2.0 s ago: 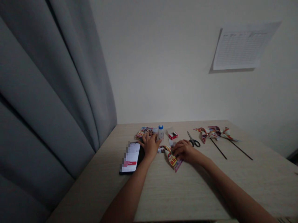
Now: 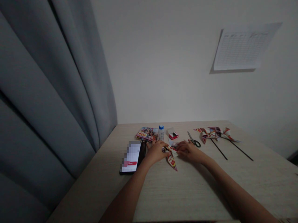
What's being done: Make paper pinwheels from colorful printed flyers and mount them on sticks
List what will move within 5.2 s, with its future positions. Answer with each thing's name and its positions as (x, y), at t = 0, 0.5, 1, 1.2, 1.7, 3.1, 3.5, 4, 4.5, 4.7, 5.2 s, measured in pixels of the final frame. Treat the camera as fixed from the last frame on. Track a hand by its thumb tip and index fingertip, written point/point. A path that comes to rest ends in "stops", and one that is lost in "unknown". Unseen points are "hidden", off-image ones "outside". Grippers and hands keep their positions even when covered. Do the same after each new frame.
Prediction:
left hand: (171, 155)/(169, 147) (170, 155)/(172, 147) (171, 154)/(173, 152) (171, 155)/(173, 153) (171, 155)/(173, 153) (171, 155)/(173, 152) (171, 155)/(173, 151) (171, 155)/(172, 152) (171, 156)/(172, 152) (171, 154)/(172, 149) (171, 155)/(172, 153)

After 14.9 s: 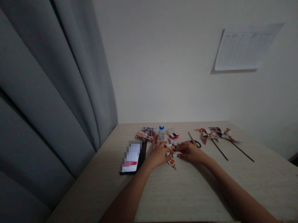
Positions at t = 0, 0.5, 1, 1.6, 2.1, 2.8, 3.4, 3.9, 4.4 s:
left hand: (172, 158)/(173, 153) (172, 158)/(173, 154) (172, 160)/(173, 150) (168, 161)/(174, 150) (167, 155)/(170, 143) (162, 156)/(165, 142) (161, 148)/(160, 141) (162, 140)/(158, 129) (162, 139)/(158, 129)
right hand: (178, 155)/(178, 154) (177, 157)/(174, 153) (177, 157)/(174, 153) (181, 154)/(174, 147) (182, 154)/(178, 149) (181, 155)/(178, 144) (176, 155)/(177, 140) (178, 151)/(178, 138) (180, 149)/(178, 139)

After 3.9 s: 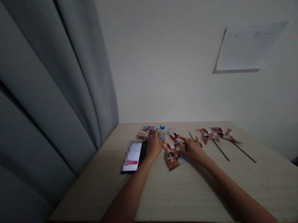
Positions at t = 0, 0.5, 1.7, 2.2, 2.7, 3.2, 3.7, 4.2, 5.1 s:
glue bottle with blue top: (162, 133) (163, 132) (177, 137) (182, 135) (184, 136) (186, 137) (181, 140) (183, 138) (187, 134)
left hand: (163, 140)/(159, 129) (163, 139)/(159, 129) (174, 146)/(174, 135) (172, 151)/(172, 144) (172, 156)/(172, 152) stops
right hand: (179, 151)/(179, 138) (181, 149)/(179, 139) (184, 146)/(173, 139) (187, 142)/(179, 135) (187, 142)/(181, 133) (185, 140)/(184, 137) (179, 144)/(182, 147) (182, 140)/(182, 142) (188, 138)/(186, 129)

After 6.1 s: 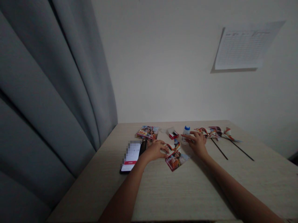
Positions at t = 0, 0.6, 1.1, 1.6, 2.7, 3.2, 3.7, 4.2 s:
colorful folded paper pinwheel without a stick: (175, 153) (175, 153) (174, 153) hidden hidden (170, 148) stops
right hand: (188, 138)/(183, 135) (187, 138)/(182, 134) (187, 139)/(181, 135) (187, 139)/(183, 136) (189, 139)/(184, 137) (181, 147)/(179, 145) (178, 160)/(175, 156) (179, 156)/(173, 153)

